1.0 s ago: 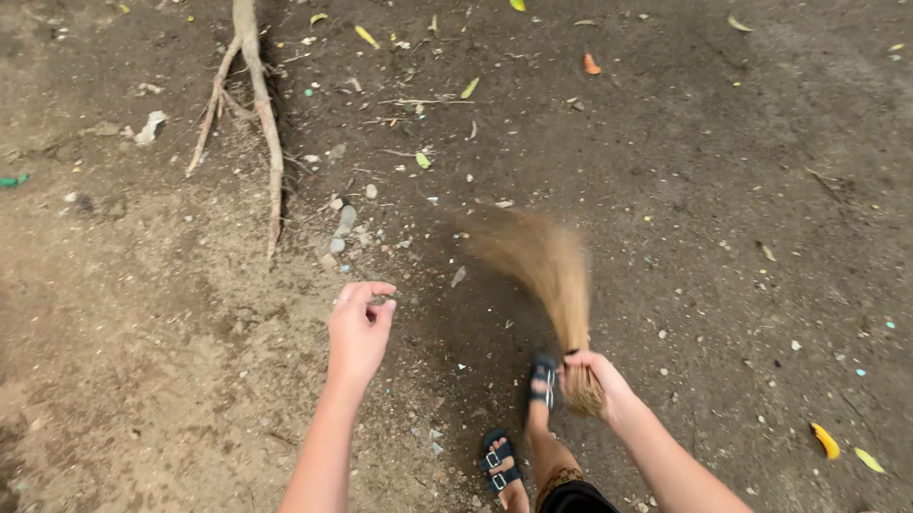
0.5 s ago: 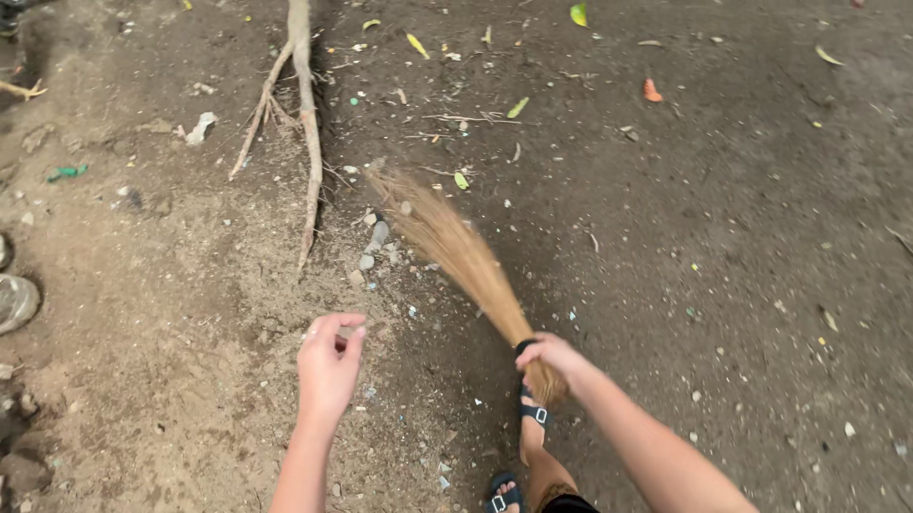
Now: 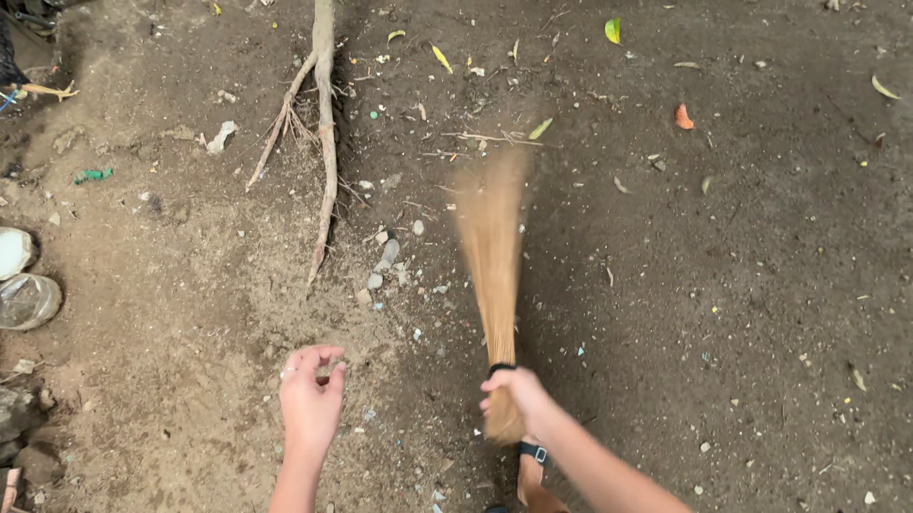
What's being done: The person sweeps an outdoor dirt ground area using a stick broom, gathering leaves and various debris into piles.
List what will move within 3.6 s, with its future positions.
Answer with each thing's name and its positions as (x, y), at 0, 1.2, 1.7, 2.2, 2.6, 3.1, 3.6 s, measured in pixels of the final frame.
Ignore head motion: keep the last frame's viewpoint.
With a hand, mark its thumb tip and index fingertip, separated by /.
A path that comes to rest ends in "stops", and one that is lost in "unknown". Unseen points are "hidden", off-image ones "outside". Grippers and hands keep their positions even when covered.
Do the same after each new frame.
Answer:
stick broom: (495, 289) (558, 319) (547, 270) (595, 263) (482, 237) (502, 230) (468, 238)
narrow yellow leaf: (442, 58) (442, 58) (442, 58) (442, 58) (469, 169) (601, 159) (601, 159)
left hand: (339, 366)/(339, 353) (399, 329)/(399, 317) (399, 314)/(399, 302) (388, 331)/(388, 318) (361, 342)/(362, 328) (364, 329)/(364, 317) (367, 329)/(368, 315)
right hand: (487, 386)/(492, 382) (518, 429)/(512, 422) (499, 401)/(511, 379) (538, 359)/(539, 356) (494, 316)/(489, 321) (510, 302)/(507, 309) (502, 324)/(504, 328)

